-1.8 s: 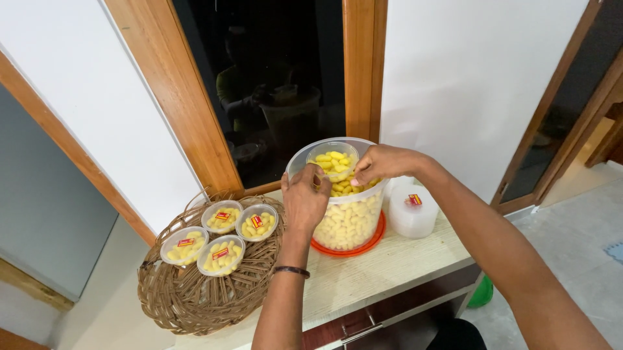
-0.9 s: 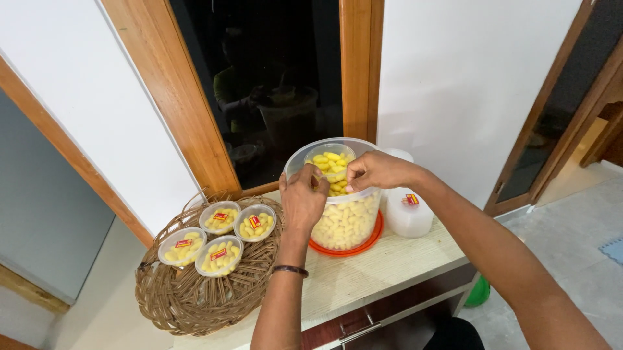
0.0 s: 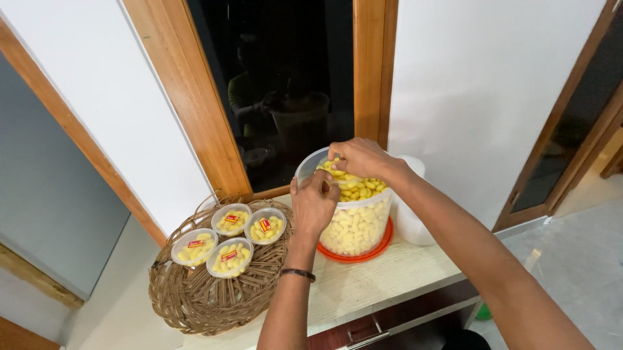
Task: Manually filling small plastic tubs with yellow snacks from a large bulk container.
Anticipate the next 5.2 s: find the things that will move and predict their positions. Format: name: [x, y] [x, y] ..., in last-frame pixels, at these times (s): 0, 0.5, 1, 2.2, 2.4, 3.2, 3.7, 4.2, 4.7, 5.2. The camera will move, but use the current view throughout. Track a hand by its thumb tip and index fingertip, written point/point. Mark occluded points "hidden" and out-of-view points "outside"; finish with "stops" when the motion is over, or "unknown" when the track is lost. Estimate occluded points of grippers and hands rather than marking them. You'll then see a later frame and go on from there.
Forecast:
right hand: [334, 166]/[335, 162] [340, 166]/[335, 162] [382, 154]/[381, 155] [373, 164]/[377, 163] [365, 151]/[367, 145] [345, 162]/[350, 164] [381, 159]/[386, 162] [374, 182]/[382, 189] stops

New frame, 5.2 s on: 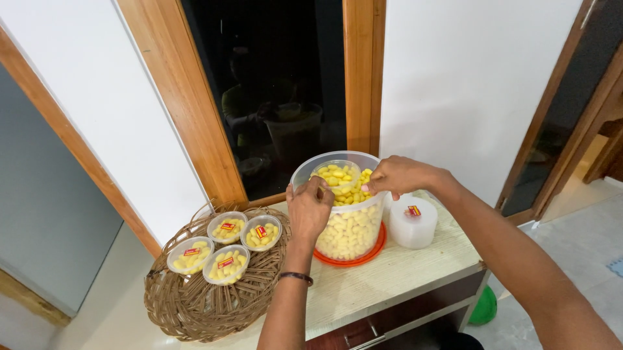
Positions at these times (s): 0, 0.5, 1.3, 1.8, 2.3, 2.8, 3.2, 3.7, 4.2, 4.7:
left hand: [330, 192]/[327, 190] [327, 193]/[325, 190] [326, 193]/[324, 190] [322, 190]/[319, 182] [306, 197]/[304, 191] [311, 201]/[308, 194] [302, 198]/[309, 196] [285, 171]/[295, 168] [313, 166]/[320, 164] [315, 168]/[321, 165]
right hand: [369, 191]/[376, 198] [337, 169]/[339, 169] [343, 172]/[345, 173] [336, 193]/[343, 181] [329, 194]/[340, 186] stops

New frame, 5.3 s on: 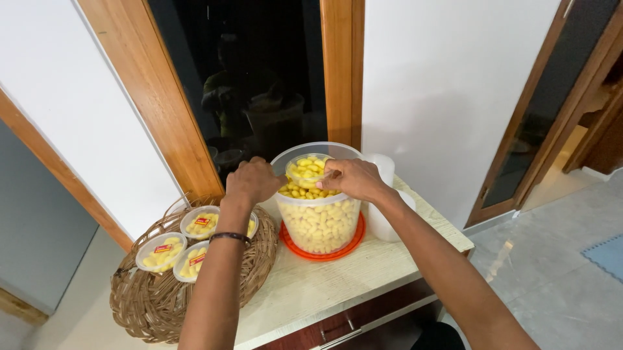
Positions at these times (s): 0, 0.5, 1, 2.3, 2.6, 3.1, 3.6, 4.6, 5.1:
small clear plastic tub of yellow snacks, no lid: [310, 171] [311, 170] [315, 171] [311, 165] [316, 154] [318, 160] [316, 161] [324, 165] [315, 162]
left hand: [288, 176]/[266, 173] [272, 180]/[266, 178] [301, 165]/[299, 160] [290, 190]/[284, 191] [305, 188]/[299, 184] [323, 198]/[316, 193] [310, 191]/[312, 189] [313, 165]/[319, 164] [287, 171]/[287, 168]
right hand: [316, 186]/[326, 182] [318, 186]/[326, 180] [320, 186]/[327, 182] [321, 179]/[327, 174] [325, 170]/[329, 165] [322, 174]/[332, 168] [320, 175]/[329, 168] [319, 181]/[326, 172] [321, 175]/[329, 170]

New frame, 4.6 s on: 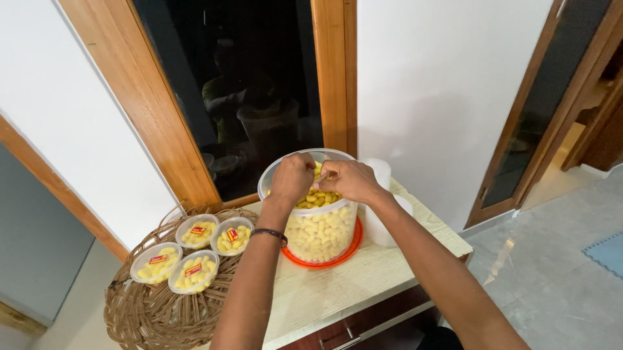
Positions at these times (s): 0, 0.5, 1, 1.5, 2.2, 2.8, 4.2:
left hand: [307, 171]/[313, 169] [279, 178]/[280, 175] [294, 198]/[288, 191] [285, 187]/[283, 186] [287, 189]/[284, 190] [287, 168]/[292, 161] [288, 187]/[283, 191]

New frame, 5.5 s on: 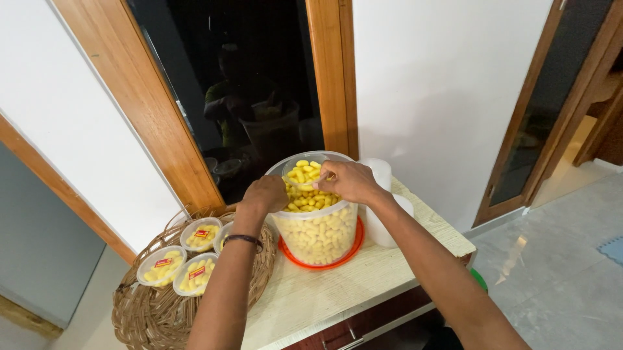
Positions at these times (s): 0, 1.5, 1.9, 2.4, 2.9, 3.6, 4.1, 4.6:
left hand: [281, 197]/[280, 194] [309, 170]/[313, 167] [295, 175]/[293, 167] [293, 197]/[298, 190] [291, 193]/[291, 189] [289, 196]/[289, 191] [292, 196]/[292, 192] [299, 198]/[299, 194]
right hand: [312, 186]/[320, 179] [315, 193]/[320, 185] [314, 190]/[320, 182] [315, 191]/[319, 184] [323, 189]/[323, 176] [324, 213]/[325, 203] [328, 200]/[327, 192] [313, 169]/[311, 158]

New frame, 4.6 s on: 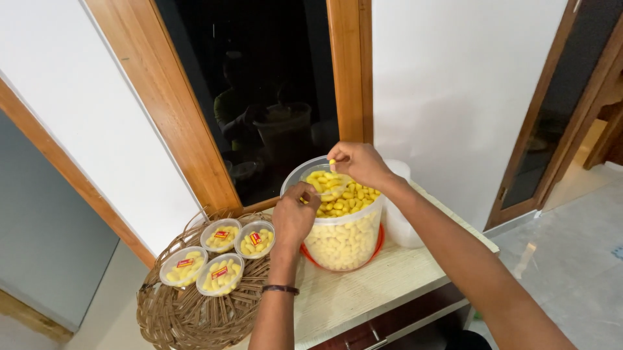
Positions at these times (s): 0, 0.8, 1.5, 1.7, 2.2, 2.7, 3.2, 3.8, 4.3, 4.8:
right hand: [331, 170]/[328, 159] [325, 185]/[326, 181] [350, 153]/[344, 144] [355, 168]/[350, 167] [356, 178]/[357, 188] [356, 186]/[358, 188] [346, 167]/[341, 161] [342, 169]/[340, 172] [354, 160]/[348, 158] [349, 186]/[349, 186]

